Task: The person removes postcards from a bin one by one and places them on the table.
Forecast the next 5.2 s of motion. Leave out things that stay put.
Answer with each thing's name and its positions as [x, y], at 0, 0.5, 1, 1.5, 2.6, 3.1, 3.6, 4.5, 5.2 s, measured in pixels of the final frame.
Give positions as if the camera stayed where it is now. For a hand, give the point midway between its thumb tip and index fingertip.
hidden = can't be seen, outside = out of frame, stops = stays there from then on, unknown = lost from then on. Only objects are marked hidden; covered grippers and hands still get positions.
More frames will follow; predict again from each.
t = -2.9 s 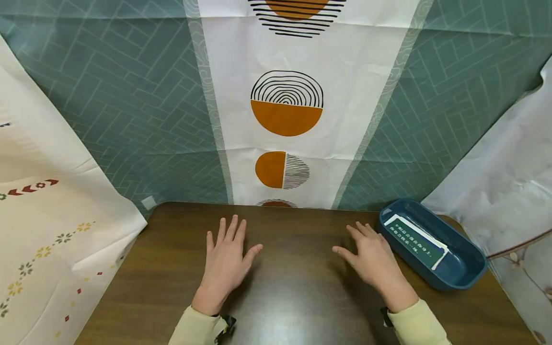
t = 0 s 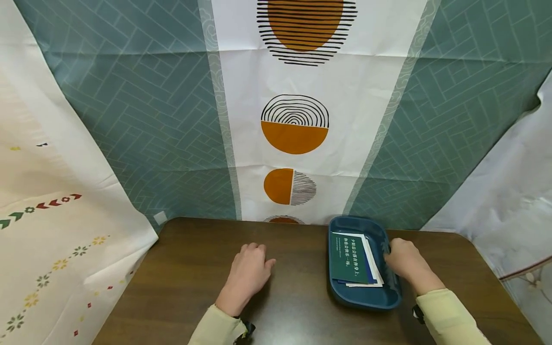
green postcard with two lines of text: [350, 259] [345, 258] [346, 255] [350, 257] [358, 246] [327, 219] [294, 216] [301, 249] [301, 250]
left hand: [268, 257] [325, 240] [350, 268] [353, 267] [342, 257] [311, 232] [286, 231] [288, 259] [286, 259]

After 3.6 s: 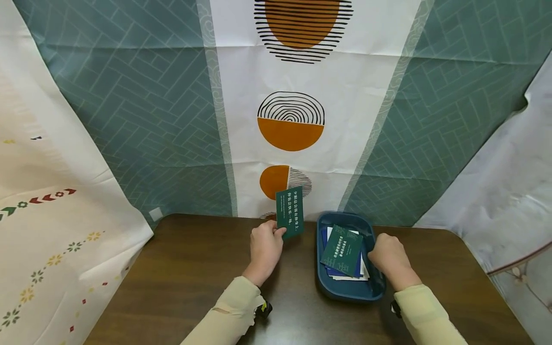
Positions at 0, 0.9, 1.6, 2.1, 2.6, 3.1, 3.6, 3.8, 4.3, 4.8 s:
green postcard with two lines of text: [290, 213] [297, 245] stops
left hand: [282, 228] [284, 255] [282, 255] [290, 238] [336, 227] [348, 245] [344, 251] [343, 253] [340, 258] [338, 254]

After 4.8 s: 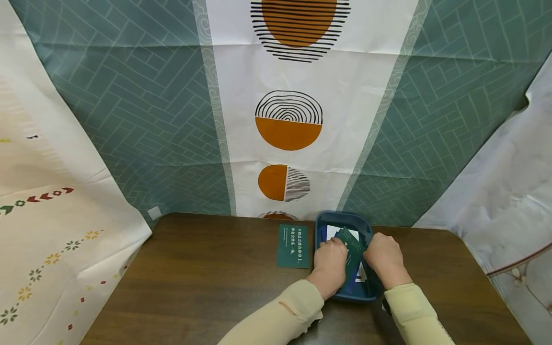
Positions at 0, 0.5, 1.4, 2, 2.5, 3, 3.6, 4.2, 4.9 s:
green patterned postcard with small text: [348, 250] [350, 249] [336, 214] [287, 209] [278, 227] [280, 237] [279, 242] stops
left hand: [336, 254] [338, 255] [320, 220] [276, 216] [266, 231] [267, 239] [267, 246] [265, 248] [292, 221]

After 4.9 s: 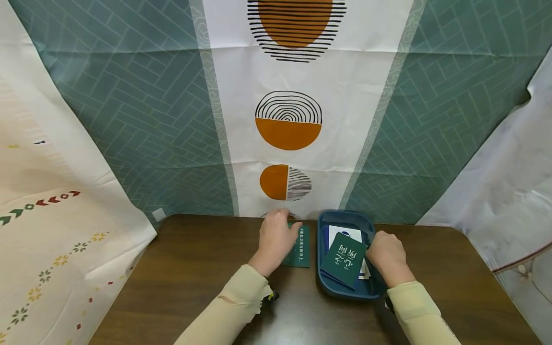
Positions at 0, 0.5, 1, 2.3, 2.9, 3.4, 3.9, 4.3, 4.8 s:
green postcard with large characters: [344, 258] [344, 258] [347, 258] [348, 256] [349, 258] [350, 261] [349, 254] [338, 242] [317, 224]
left hand: [294, 221] [340, 240] [345, 256] [343, 263] [339, 258] [339, 256] [337, 252] [327, 240] [305, 224]

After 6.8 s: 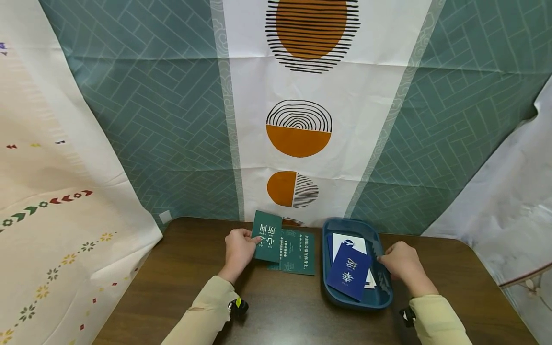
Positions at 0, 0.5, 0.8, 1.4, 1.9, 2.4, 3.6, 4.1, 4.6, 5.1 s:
green postcard with large characters: [267, 237] [273, 243] [276, 245] [279, 246] stops
left hand: [255, 238] [260, 244] [263, 247] [266, 250] [267, 248] [312, 225] [348, 267] [346, 269] [341, 266] [342, 262]

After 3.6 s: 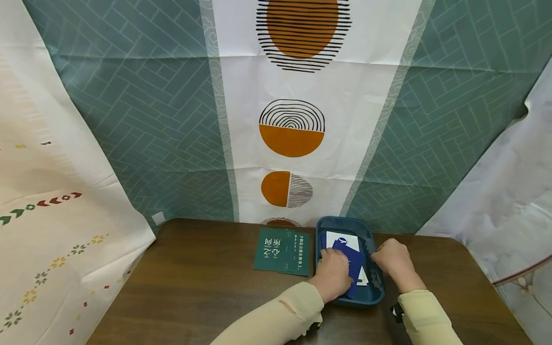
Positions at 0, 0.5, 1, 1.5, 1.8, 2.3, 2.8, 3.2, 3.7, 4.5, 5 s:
blue postcard with white characters: [346, 265] [347, 263] [348, 265] [345, 267] [339, 256] [322, 233] [302, 221] [289, 215] [273, 212] [261, 233] [263, 242]
left hand: [342, 267] [341, 269] [336, 266] [336, 262] [331, 253] [313, 235] [293, 223] [278, 218] [262, 216] [250, 235] [252, 244]

